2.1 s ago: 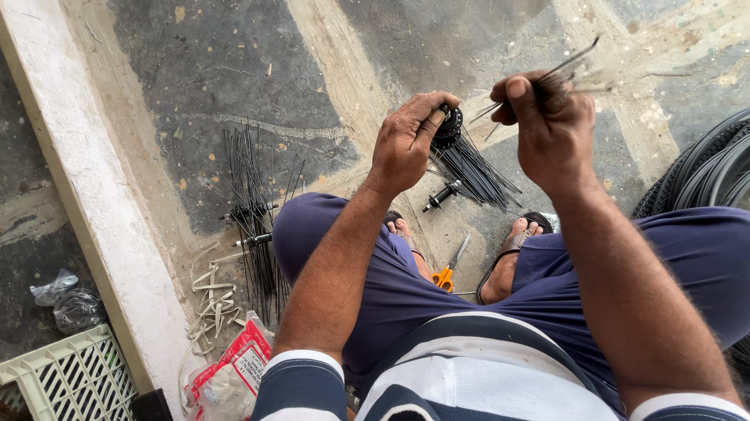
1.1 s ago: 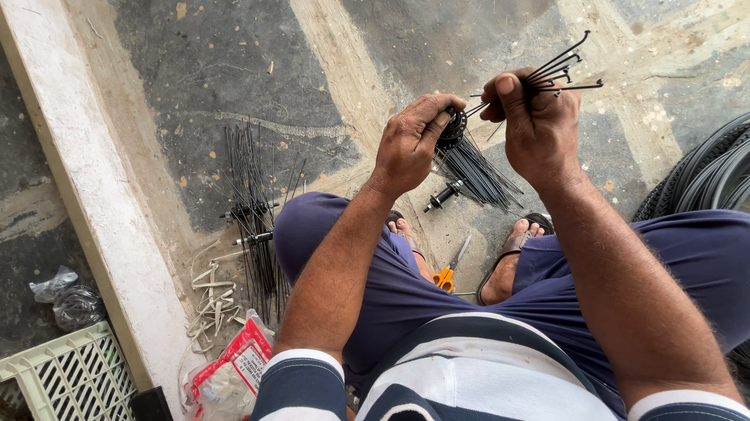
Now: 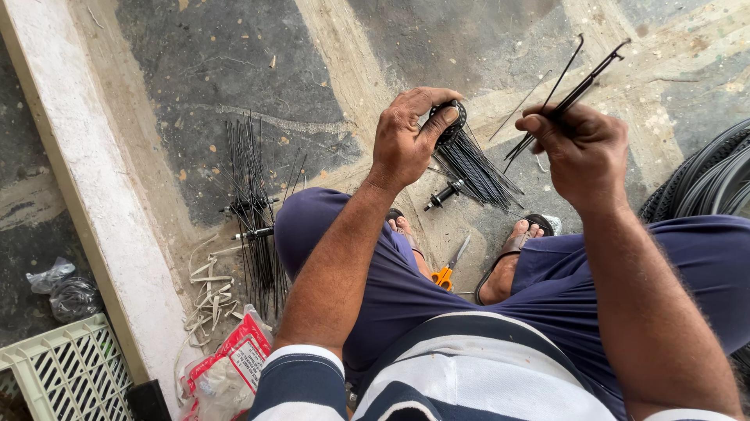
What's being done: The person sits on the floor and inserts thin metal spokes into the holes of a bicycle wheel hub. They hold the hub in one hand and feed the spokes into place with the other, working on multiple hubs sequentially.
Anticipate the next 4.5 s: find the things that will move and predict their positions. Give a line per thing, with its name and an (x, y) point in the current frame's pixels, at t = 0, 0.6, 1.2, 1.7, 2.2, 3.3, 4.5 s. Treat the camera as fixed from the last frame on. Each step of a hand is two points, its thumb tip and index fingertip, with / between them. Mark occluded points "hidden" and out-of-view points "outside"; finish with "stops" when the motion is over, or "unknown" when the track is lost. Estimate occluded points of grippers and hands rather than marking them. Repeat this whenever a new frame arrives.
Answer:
small bunch of black spokes: (562, 105) (548, 102) (554, 105) (534, 95) (539, 107) (557, 90) (569, 68)
right hand: (532, 118)/(530, 118) (532, 95)/(523, 104) (532, 94)/(517, 98) (507, 81)/(494, 95) (521, 99)/(512, 86) (549, 75)/(536, 76) (568, 58)/(570, 43)

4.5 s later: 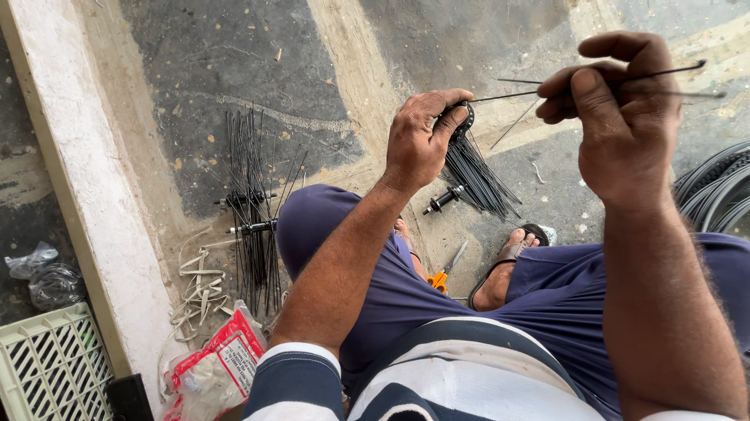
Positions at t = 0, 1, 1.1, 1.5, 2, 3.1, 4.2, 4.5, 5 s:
black bicycle wheel hub: (457, 118) (465, 126) (466, 126) (463, 127) (464, 119) (475, 95) (471, 102) stops
small bunch of black spokes: (586, 85) (573, 73) (571, 74) (545, 73) hidden hidden hidden hidden hidden
large bunch of black spokes: hidden hidden hidden hidden hidden (486, 161) (500, 150) (533, 119) (537, 131)
left hand: (466, 110)/(468, 97) (471, 117)/(477, 106) (473, 118)/(479, 108) (469, 121)/(476, 110) (464, 113)/(470, 100) (470, 100)/(474, 82) stops
right hand: (586, 76)/(588, 61) (592, 17)/(556, 43) (583, 28)/(552, 48) (546, 25)/(528, 42) (572, 19)/(534, 43) (502, 176)/(501, 175) (495, 166)/(493, 162) (521, 124)/(516, 121) (524, 120)/(523, 116)

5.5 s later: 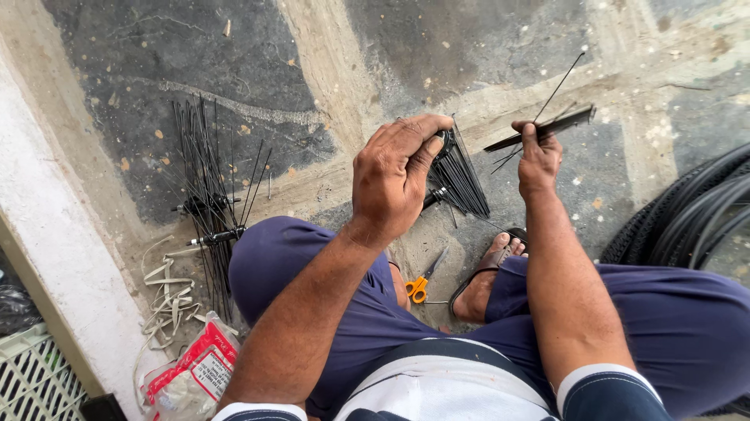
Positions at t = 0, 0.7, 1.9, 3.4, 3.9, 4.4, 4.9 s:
black bicycle wheel hub: (442, 141) (438, 160) (441, 147) (446, 171) (445, 167) stops
large bunch of black spokes: (539, 130) (596, 131) (534, 143) (582, 151) (499, 189) (559, 172) (557, 179)
left hand: (439, 140)/(446, 123) (440, 151)/(446, 135) (441, 139)/(450, 123) (448, 157)/(460, 145) (445, 155)/(457, 143) (440, 156)/(456, 147) (436, 156)/(450, 145)
right hand: (525, 116)/(516, 118) (583, 119)/(583, 112) (527, 130)/(522, 128) (565, 141)/(552, 139) (486, 171)/(488, 157) (545, 161)/(509, 158) (529, 148)/(505, 146)

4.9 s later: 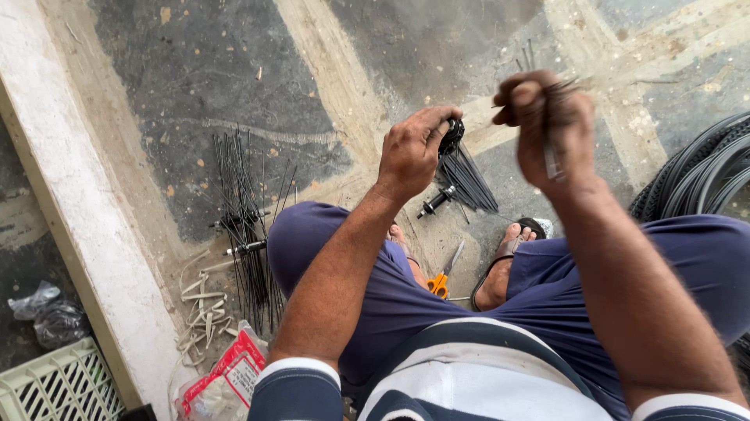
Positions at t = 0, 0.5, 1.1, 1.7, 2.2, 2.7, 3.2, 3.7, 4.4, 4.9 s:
black bicycle wheel hub: (450, 133) (447, 137) (451, 142) (450, 142) (454, 143) (453, 143) (451, 141) (445, 139) (449, 143) (508, 156)
large bunch of black spokes: (546, 108) (567, 107) (598, 101) (570, 106) (576, 78) (519, 108) (562, 83) (540, 88) (527, 121) (520, 152)
left hand: (445, 122)/(457, 113) (456, 129)/(455, 120) (467, 135)/(458, 129) (465, 132)/(455, 125) (467, 138)/(460, 130) (467, 136)/(460, 128) (464, 134)/(461, 126) (459, 132)/(454, 126) (461, 135)/(456, 129) (530, 138)/(515, 127)
right hand: (519, 85)/(500, 90) (544, 97)/(530, 108) (584, 89)/(557, 112) (544, 91)/(527, 112) (557, 60)/(530, 98) (494, 96)/(513, 118) (544, 56)/(513, 101) (515, 71)/(494, 101) (495, 102)/(493, 102) (486, 167)/(495, 154)

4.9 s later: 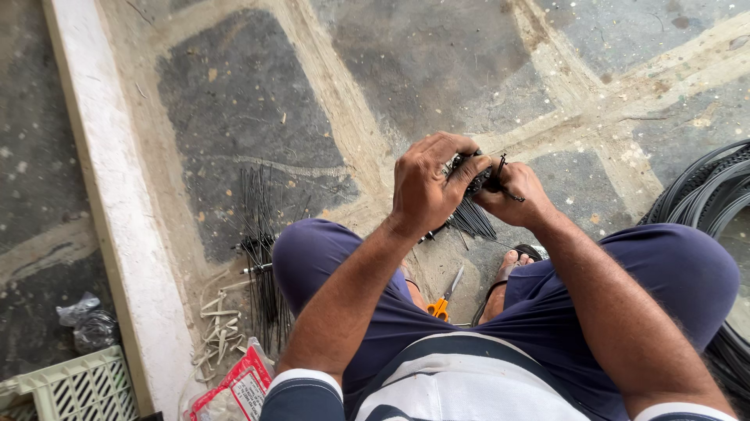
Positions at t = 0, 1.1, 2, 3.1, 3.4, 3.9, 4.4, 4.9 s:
black bicycle wheel hub: (471, 173) (490, 171) (430, 180) (439, 214) (438, 215) (438, 213) stops
large bunch of black spokes: (502, 178) (539, 167) (539, 152) (509, 214) (500, 227) (528, 203) (521, 210) (463, 205)
left hand: (487, 157)/(476, 149) (450, 159)/(506, 193) (413, 170)/(386, 181) (423, 189)/(388, 195) (424, 190)/(389, 196) (422, 186)/(389, 192) stops
right hand: (471, 191)/(479, 180) (521, 140)/(523, 134) (528, 147)/(517, 160) (481, 211)/(480, 206) (465, 222)/(470, 219) (508, 195)/(499, 186) (498, 204)/(492, 195) (466, 212)/(438, 191)

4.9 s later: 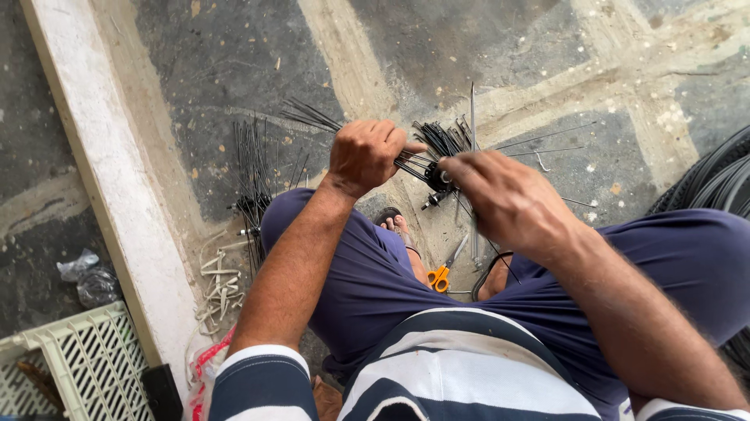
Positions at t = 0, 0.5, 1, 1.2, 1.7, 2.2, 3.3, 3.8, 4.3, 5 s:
black bicycle wheel hub: (441, 175) (441, 171) (439, 168) (438, 161) (443, 157) (443, 154) (447, 153) (444, 151) stops
large bunch of black spokes: (473, 175) (539, 172) (470, 177) (546, 142) (553, 150) (523, 160) (549, 134) (521, 159) (524, 176) (512, 167)
left hand: (426, 145)/(392, 149) (422, 141)/(384, 150) (421, 139)/(382, 147) (416, 134)/(379, 146) (417, 130)/(382, 144) stops
right hand: (475, 183)/(445, 158) (517, 160)/(511, 134) (481, 164)/(447, 137) (520, 133)/(503, 115) (521, 138)/(517, 133) (487, 148)/(490, 137) (510, 133)/(504, 115) (499, 144)/(496, 133) (512, 167)/(511, 155) (503, 152)/(507, 150)

